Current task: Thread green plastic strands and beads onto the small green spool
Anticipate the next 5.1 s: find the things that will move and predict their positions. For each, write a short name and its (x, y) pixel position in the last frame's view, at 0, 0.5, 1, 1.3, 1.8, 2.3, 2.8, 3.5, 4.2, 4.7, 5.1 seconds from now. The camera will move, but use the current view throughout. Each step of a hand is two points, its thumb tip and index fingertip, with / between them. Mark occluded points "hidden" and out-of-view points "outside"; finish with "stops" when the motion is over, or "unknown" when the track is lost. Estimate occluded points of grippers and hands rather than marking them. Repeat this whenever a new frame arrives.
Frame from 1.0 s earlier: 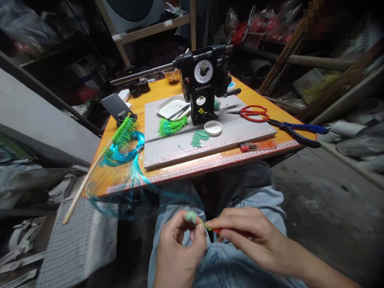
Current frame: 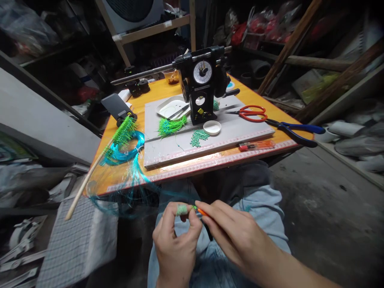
orange-handled needle tool: (203, 213) (207, 218) (224, 228) (240, 189) (295, 129) (250, 219) (247, 224) (253, 224) (248, 225) (252, 226) (243, 220)
blue and black pliers: (290, 129) (290, 129) (290, 129) (290, 129) (287, 126) (239, 216) (234, 223) (240, 220) (235, 220) (237, 220) (231, 217)
green strand with bead: (195, 209) (197, 214) (199, 216) (198, 211) (197, 207) (208, 214) (209, 214) (210, 216) (211, 213) (211, 211) (209, 213)
left hand: (191, 211)/(193, 216) (196, 211)/(194, 222) (200, 217)/(195, 229) (191, 212)/(187, 226) (192, 213)/(190, 227) (204, 220)/(201, 233) (208, 220)/(209, 222) (207, 219)/(211, 212) (214, 215)/(213, 224) (212, 216)/(211, 215) (207, 224)/(221, 242)
right hand: (209, 224)/(193, 208) (205, 222)/(200, 228) (214, 225)/(204, 215) (244, 193)/(228, 168) (284, 130)/(290, 124) (243, 223)/(234, 220) (239, 226)/(238, 233) (246, 224)/(240, 229) (242, 228)/(234, 228) (243, 228)/(231, 219) (236, 223)/(229, 223)

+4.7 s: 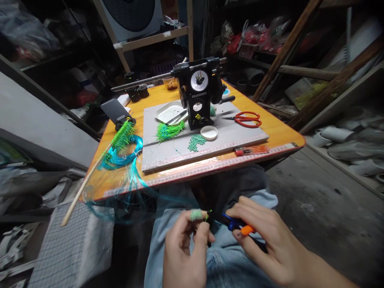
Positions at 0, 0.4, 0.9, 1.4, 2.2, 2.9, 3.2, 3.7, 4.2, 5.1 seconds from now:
orange-handled needle tool: (247, 230) (239, 224) (244, 228) (241, 229) (240, 231) (301, 136) (292, 123) (275, 122) (248, 241) (249, 121)
blue and black pliers: (232, 224) (227, 221) (229, 224) (229, 224) (225, 227) (293, 135) (284, 130) (288, 137) stops
red-handled scissors: (242, 119) (242, 119) (242, 119) (242, 119) (242, 119) (242, 119) (242, 119) (262, 122) (240, 245) (245, 125)
green strand with bead: (208, 215) (206, 218) (204, 215) (205, 218) (207, 225) (211, 206) (207, 206) (199, 206) (198, 213) (202, 212)
left hand: (208, 220)/(208, 220) (204, 228)/(218, 247) (203, 224)/(211, 229) (201, 221)/(208, 226) (208, 236)/(222, 258) (207, 212)/(211, 219) unknown
right hand: (239, 232)/(227, 223) (232, 227)/(225, 227) (238, 231)/(229, 232) (235, 232)/(225, 222) (235, 233)/(229, 238) (289, 138)/(293, 138) (276, 124)/(276, 122) (265, 127)/(256, 113) (222, 253)/(212, 235) (247, 127)/(242, 121)

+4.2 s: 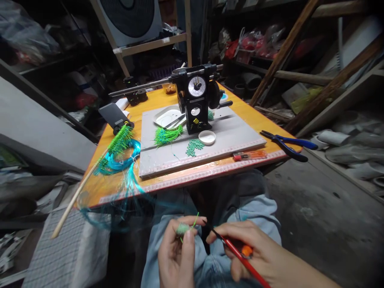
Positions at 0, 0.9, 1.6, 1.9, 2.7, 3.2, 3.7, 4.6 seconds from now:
orange-handled needle tool: (247, 251) (247, 126) (244, 205) (218, 208) hidden hidden hidden hidden
red-handled scissors: (238, 255) (242, 130) stops
orange lighter with red button: (249, 154) (249, 154) (234, 202) (212, 199) (205, 196) (205, 195) (214, 194) (212, 198)
green strand with bead: (195, 222) (199, 221) (200, 199) (199, 195) (196, 192) (196, 192) (196, 192) (195, 195)
left hand: (191, 226)/(197, 236) (196, 226)/(203, 230) (197, 203)/(202, 208) (197, 197)/(199, 204) (194, 193)/(196, 200) (194, 193)/(196, 200) (194, 194)/(197, 200) (194, 197)/(197, 204)
right hand: (220, 264)/(210, 244) (244, 132)/(240, 126) (227, 204)/(222, 204) (208, 182)/(205, 206) (199, 186)/(199, 201) (199, 185)/(200, 202) (213, 183)/(207, 205) (208, 184)/(205, 206)

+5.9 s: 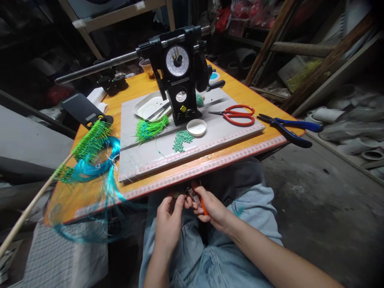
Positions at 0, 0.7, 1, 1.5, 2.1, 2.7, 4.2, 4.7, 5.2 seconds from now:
orange-handled needle tool: (204, 208) (241, 163) (238, 242) (238, 246) (234, 257) (225, 255) (216, 270) (171, 286) outside
orange lighter with red button: (196, 198) (234, 153) (240, 145) stops
green strand with bead: (186, 194) (185, 207) (195, 226) (201, 258) (194, 259) (193, 256) (193, 259) (151, 281) outside
left hand: (183, 195)/(183, 204) (183, 210)/(189, 222) (193, 228)/(198, 245) (196, 264)/(185, 226) (195, 255)/(198, 265) (193, 250)/(192, 260) (186, 258)/(188, 270) (143, 276)/outside outside
right hand: (191, 184)/(190, 204) (233, 156)/(226, 142) (222, 216)/(198, 206) (211, 241)/(210, 251) (205, 261)/(202, 266) (201, 257)/(201, 268) (201, 259)/(195, 266) (166, 279)/outside outside

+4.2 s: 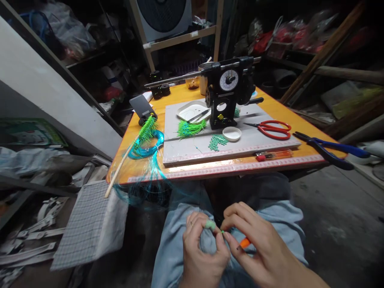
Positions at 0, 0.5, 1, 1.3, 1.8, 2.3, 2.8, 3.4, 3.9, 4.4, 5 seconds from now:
orange-handled needle tool: (245, 243) (208, 241) (126, 197) (127, 189) (150, 140) (244, 209) (226, 210) (372, 244) (256, 250) (225, 242) (279, 255)
green strand with bead: (223, 233) (191, 233) (100, 202) (101, 194) (137, 142) hidden hidden hidden hidden hidden hidden
left hand: (214, 233)/(217, 240) (183, 230)/(181, 240) (106, 243)/(111, 239) (103, 241)/(109, 236) (106, 234)/(110, 227) (195, 215)/(192, 209) (195, 202)/(196, 203) (199, 205)/(201, 205) (193, 211)/(194, 209) (192, 215)/(192, 219) (217, 237)/(209, 232)
right hand: (230, 234)/(225, 236) (202, 237)/(191, 237) (112, 203)/(108, 206) (113, 193)/(112, 196) (141, 141)/(143, 141) (223, 202)/(219, 205) (213, 205)/(206, 195) (326, 230)/(304, 222) (251, 238)/(227, 223) (217, 236)/(205, 225) (261, 240)/(273, 259)

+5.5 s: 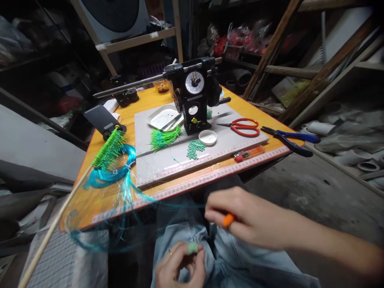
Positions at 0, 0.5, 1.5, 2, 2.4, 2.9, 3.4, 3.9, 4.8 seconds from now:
orange-handled needle tool: (228, 220) (179, 159) (258, 238) (272, 234) (266, 248) (261, 253) stops
green strand with bead: hidden hidden (225, 234) (245, 229) (242, 225) (237, 225) (234, 226) stops
right hand: (209, 209)/(214, 220) (177, 157)/(174, 160) (221, 244)/(216, 246) (236, 231)/(233, 234) (234, 228)/(231, 242) (230, 233)/(226, 245) (227, 232)/(224, 245) (228, 233)/(225, 248) (228, 236)/(226, 248)

